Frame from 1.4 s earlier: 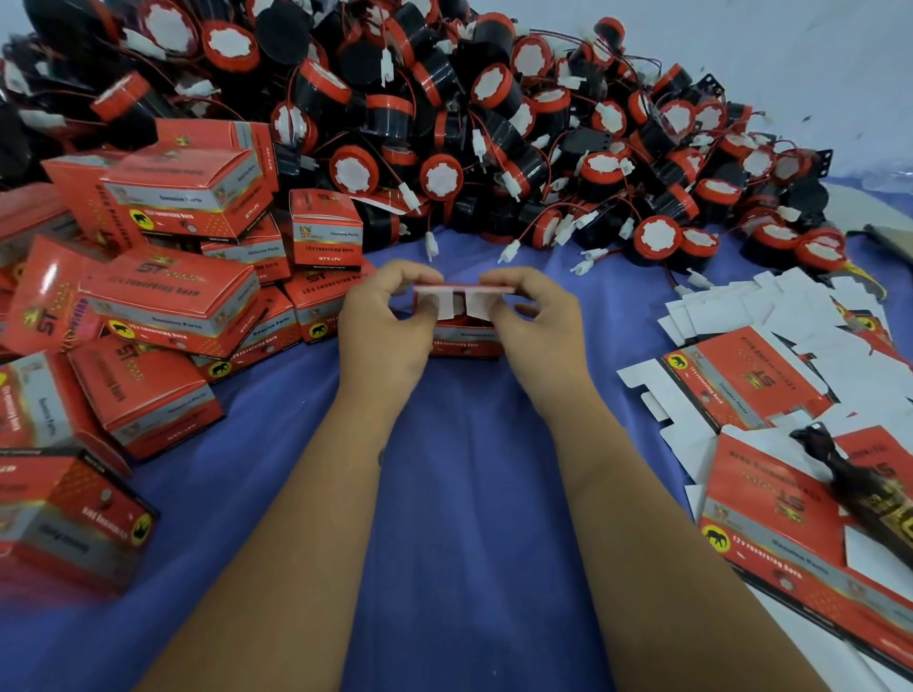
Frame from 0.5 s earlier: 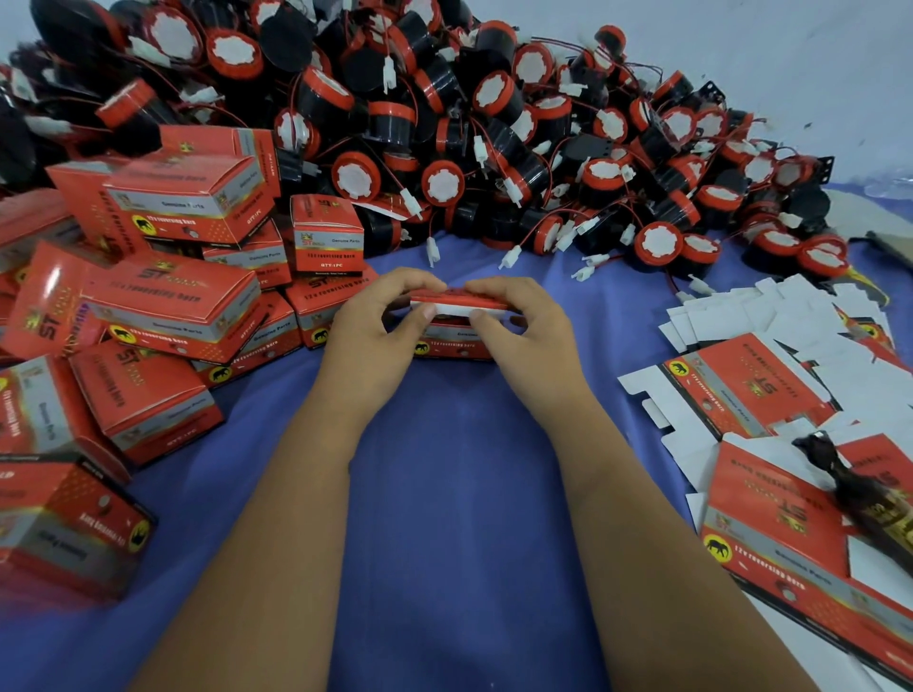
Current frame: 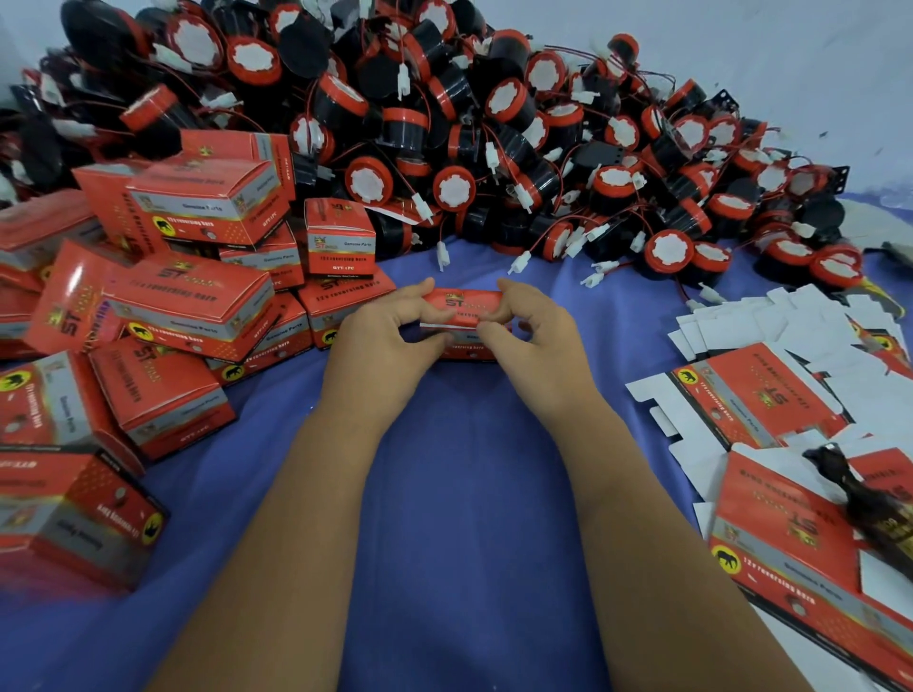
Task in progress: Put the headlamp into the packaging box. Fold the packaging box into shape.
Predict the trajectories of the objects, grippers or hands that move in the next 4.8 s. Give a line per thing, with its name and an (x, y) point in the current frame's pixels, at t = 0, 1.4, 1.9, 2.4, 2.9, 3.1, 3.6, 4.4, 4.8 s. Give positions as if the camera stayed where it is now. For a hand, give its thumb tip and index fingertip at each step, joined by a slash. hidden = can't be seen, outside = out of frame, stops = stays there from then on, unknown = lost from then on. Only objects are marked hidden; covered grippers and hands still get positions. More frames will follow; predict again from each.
red packaging box: (461, 321) (258, 102) stops
red foldable packaging box: (745, 399) (649, 382) (528, 323) (461, 277) (469, 261) (468, 275) (462, 295) (504, 289) (478, 287)
left hand: (454, 336)/(461, 313) (420, 296)/(430, 275) (510, 349)/(516, 323) (442, 328)/(403, 264) (443, 301)/(423, 264) (440, 286)/(460, 301) (430, 316)/(417, 220) (496, 319)/(461, 231) (425, 262)/(433, 228)
right hand: (484, 329)/(485, 337) (520, 308)/(535, 274) (561, 307)/(574, 284) (506, 336)/(511, 270) (492, 312)/(522, 256) (462, 325)/(486, 242) (475, 339)/(491, 273) (517, 306)/(570, 227) (506, 289)/(504, 254)

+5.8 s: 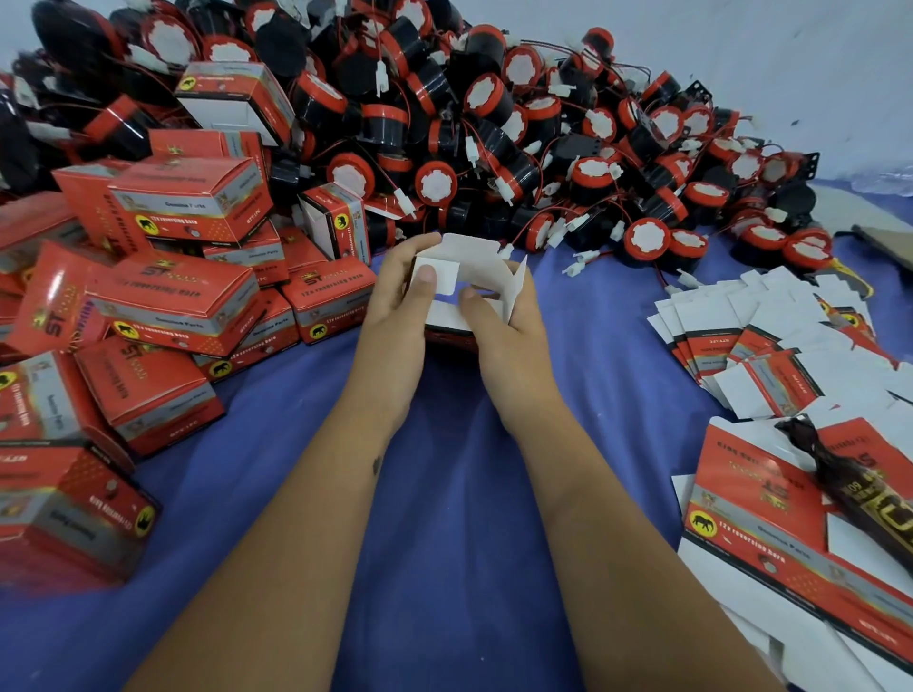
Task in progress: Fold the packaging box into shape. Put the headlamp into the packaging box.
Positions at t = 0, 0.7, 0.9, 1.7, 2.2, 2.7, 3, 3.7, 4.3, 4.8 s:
red foldable packaging box: (464, 293) (451, 293) (451, 305) (456, 306) (454, 303) (403, 266) (386, 266) (431, 274) (437, 325) (431, 295)
black and red round headlamp with wire: (532, 228) (532, 228) (532, 228) (532, 228) (532, 228) (510, 214) (516, 222) (538, 266) (535, 283) (554, 284)
left hand: (427, 269)/(447, 236) (420, 271)/(434, 236) (425, 280)/(449, 278) (435, 300)/(434, 265) (459, 290)/(435, 261) (357, 259)/(353, 247) (339, 268)/(338, 246) (401, 309)/(400, 245) (406, 246)/(403, 238) (482, 334)/(453, 348)
right hand: (461, 292)/(466, 261) (468, 281)/(456, 256) (475, 282)/(458, 261) (468, 307)/(477, 265) (508, 281)/(489, 280) (495, 235)/(526, 187) (498, 245)/(535, 196) (512, 265)/(549, 245) (502, 298)/(556, 249) (517, 295)/(576, 259)

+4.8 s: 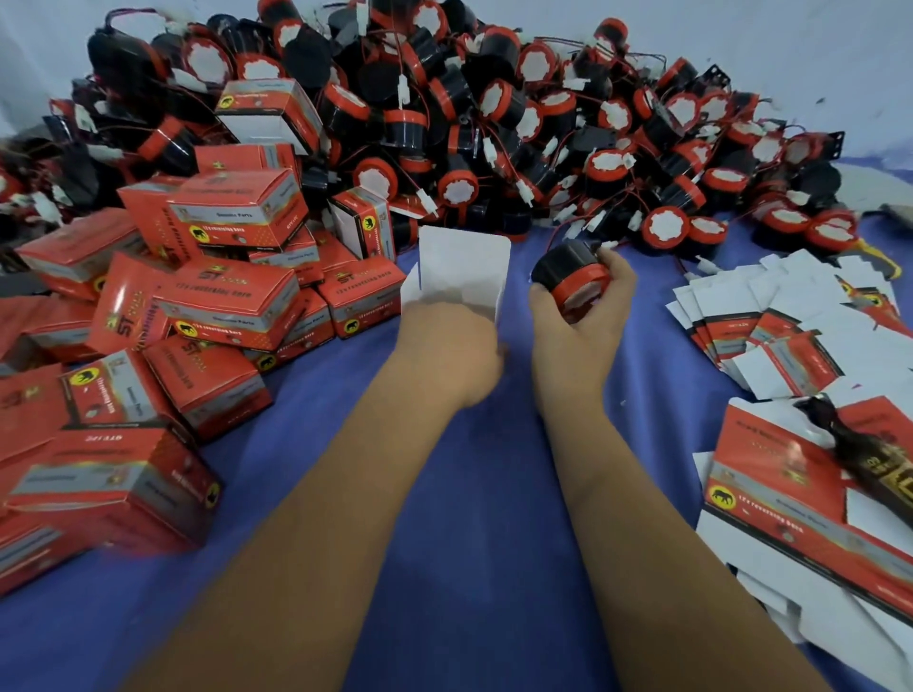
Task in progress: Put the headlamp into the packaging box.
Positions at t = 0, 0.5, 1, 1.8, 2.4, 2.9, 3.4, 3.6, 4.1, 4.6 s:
red foldable packaging box: (456, 290) (487, 263) (458, 309) (455, 292) (458, 305) (468, 315) (455, 303) (454, 300) (465, 303) (487, 274)
black and red round headlamp with wire: (572, 275) (572, 277) (531, 274) (461, 296) (447, 311) (448, 320) (451, 310) (446, 310) (453, 309) hidden
left hand: (505, 325)/(477, 339) (479, 235)/(456, 214) (488, 349)/(450, 276) (470, 344)/(449, 291) (453, 300)/(438, 270) (456, 316)/(461, 274) (461, 308)/(444, 289) (455, 305)/(445, 282) (465, 307)/(446, 264) (471, 320)/(484, 307)
right hand: (537, 287)/(593, 251) (544, 285)/(591, 254) (510, 285)/(542, 253) (440, 318)/(465, 275) (532, 283)/(532, 272) (540, 207)/(488, 240) (484, 271)/(493, 257) (458, 292)/(456, 285) (475, 295)/(469, 283) (502, 292)/(500, 299)

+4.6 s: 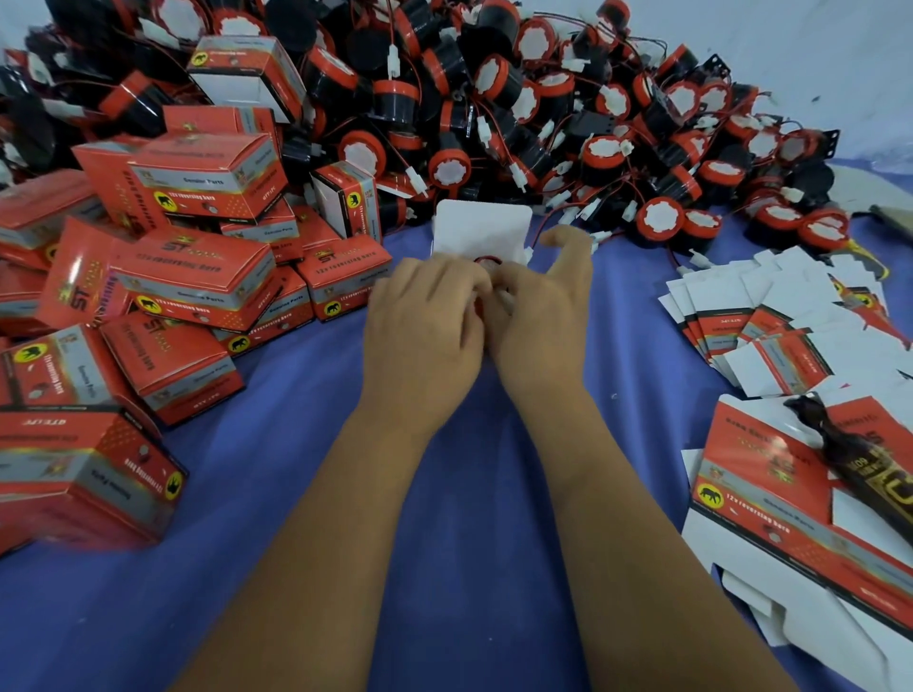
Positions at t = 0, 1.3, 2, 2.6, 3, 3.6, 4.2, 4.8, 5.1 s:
red foldable packaging box: (478, 257) (449, 288) (445, 290) (448, 299) (452, 319) (455, 300) (453, 303) stops
left hand: (459, 305)/(474, 292) (447, 291)/(439, 250) (436, 289)/(431, 265) (394, 246)/(436, 251) (427, 296)/(435, 279) (436, 309)/(433, 263) (431, 289)/(439, 265) (414, 302)/(430, 278) (410, 299)/(429, 275)
right hand: (492, 277)/(491, 284) (482, 304)/(475, 308) (481, 287)/(466, 272) (470, 297)/(487, 249) (469, 295)/(469, 279) (480, 309)/(471, 267) (477, 296)/(464, 272) (484, 302)/(476, 273) (484, 301)/(480, 283)

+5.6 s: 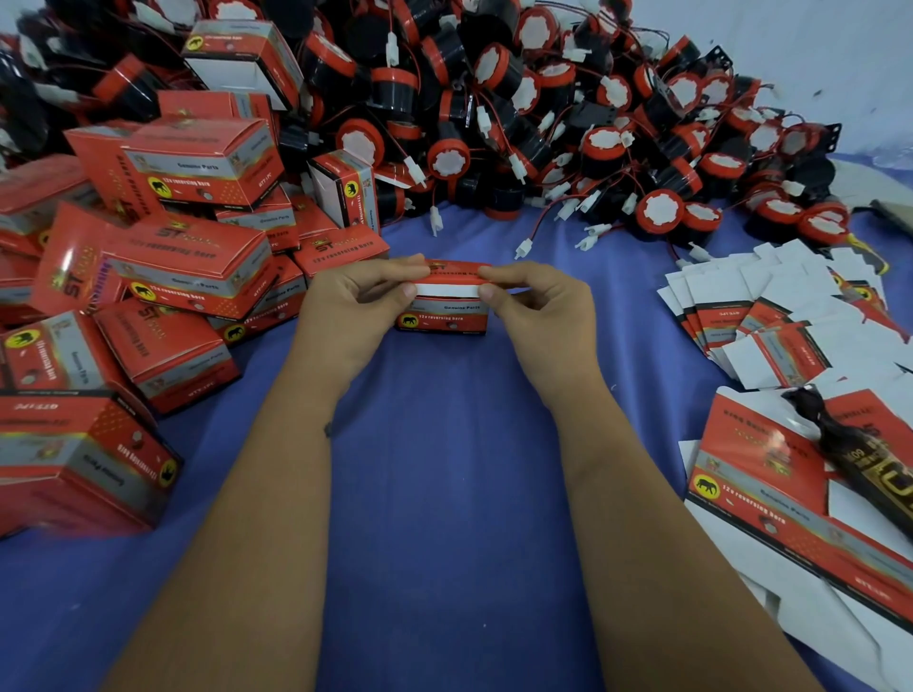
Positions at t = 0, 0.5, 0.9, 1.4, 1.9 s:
left hand: (410, 290)/(425, 264) (427, 311)/(442, 262) (431, 301)/(433, 280) (428, 300)/(435, 285) (470, 311)/(448, 245)
right hand: (484, 288)/(482, 272) (474, 303)/(473, 292) (480, 304)/(475, 291) (456, 315)/(464, 304) (475, 296)/(478, 254)

